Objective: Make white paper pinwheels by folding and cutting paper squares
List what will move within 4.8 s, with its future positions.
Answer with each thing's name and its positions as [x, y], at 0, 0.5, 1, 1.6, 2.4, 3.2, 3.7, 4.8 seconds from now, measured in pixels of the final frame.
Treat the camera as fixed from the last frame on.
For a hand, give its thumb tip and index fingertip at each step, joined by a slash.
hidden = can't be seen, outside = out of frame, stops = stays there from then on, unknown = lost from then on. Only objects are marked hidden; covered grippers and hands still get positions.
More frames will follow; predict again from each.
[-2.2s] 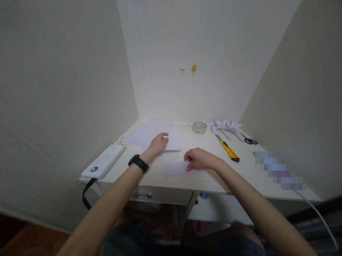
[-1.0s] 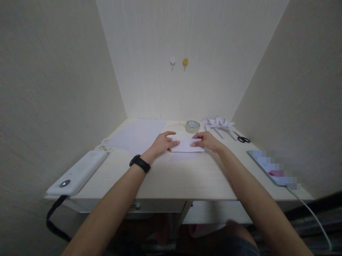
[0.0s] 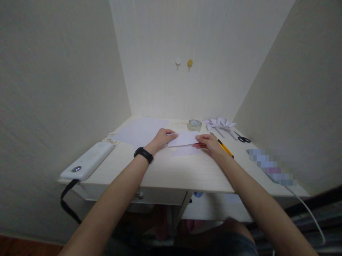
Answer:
white paper rectangle: [184, 139] [191, 131] [195, 129] [193, 129] [192, 136] [190, 136] [187, 134] [190, 134]
left hand: [178, 136]/[177, 137] [182, 137]/[177, 130] [190, 155]/[192, 150] [187, 145]/[187, 147] [186, 138]/[185, 137] [185, 137]/[184, 140] [179, 132]/[179, 134] [186, 136]/[185, 136]
right hand: [195, 137]/[196, 138] [202, 133]/[204, 134] [204, 133]/[207, 133] [204, 134]/[206, 133] [199, 134]/[201, 134] [200, 132]/[202, 134] [198, 139]/[200, 125] [198, 138]/[199, 136]

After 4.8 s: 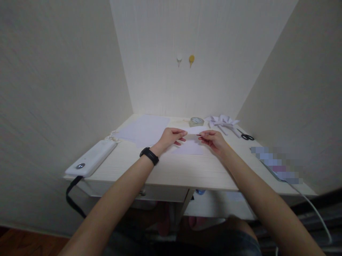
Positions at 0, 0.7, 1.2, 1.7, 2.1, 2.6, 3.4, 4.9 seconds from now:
white paper rectangle: [192, 132] [190, 129] [188, 133] [185, 135] [185, 140] [186, 144] stops
left hand: [188, 133]/[187, 133] [187, 130]/[185, 132] [184, 129]/[179, 122] [184, 133]/[179, 133] [182, 131]/[180, 128] [185, 140]/[185, 140] [186, 140]/[188, 136] [187, 139]/[181, 146]
right hand: [200, 136]/[201, 134] [198, 133]/[201, 132] [198, 137]/[199, 135] [194, 134]/[193, 129] [192, 140]/[194, 142] [193, 142]/[192, 140] [196, 141]/[194, 137] [191, 141]/[191, 141]

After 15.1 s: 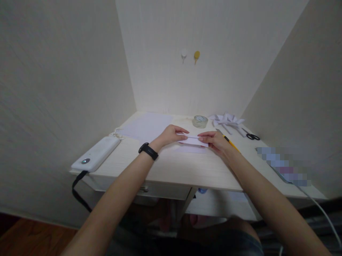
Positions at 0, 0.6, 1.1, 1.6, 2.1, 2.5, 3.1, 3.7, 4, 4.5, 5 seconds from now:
left hand: [187, 139]/[188, 133] [189, 138]/[189, 134] [187, 136]/[189, 133] [188, 138]/[188, 135] [185, 138]/[187, 138] [188, 139]/[188, 137] [189, 141]/[186, 145] [188, 140]/[189, 139] [188, 137]/[187, 138] [188, 137]/[188, 138] [186, 137]/[188, 134]

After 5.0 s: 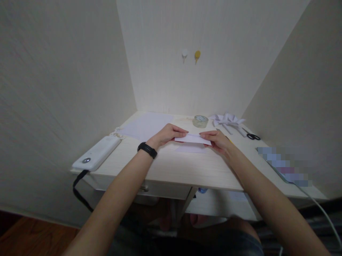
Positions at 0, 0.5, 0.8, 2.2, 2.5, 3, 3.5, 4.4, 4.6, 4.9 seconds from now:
left hand: [187, 137]/[188, 133] [185, 138]/[187, 134] [185, 138]/[186, 135] [188, 142]/[189, 141] [188, 140]/[189, 142] [188, 143]/[189, 141] [190, 141]/[190, 140] [190, 140]/[189, 142] [191, 139]/[188, 143] [188, 138]/[191, 139]
right hand: [201, 137]/[200, 135] [200, 139]/[199, 136] [199, 139]/[199, 137] [201, 139]/[200, 138] [201, 140]/[199, 138] [199, 143]/[198, 140] [197, 144]/[198, 140] [195, 141]/[195, 141] [197, 140]/[196, 140] [201, 139]/[197, 140]

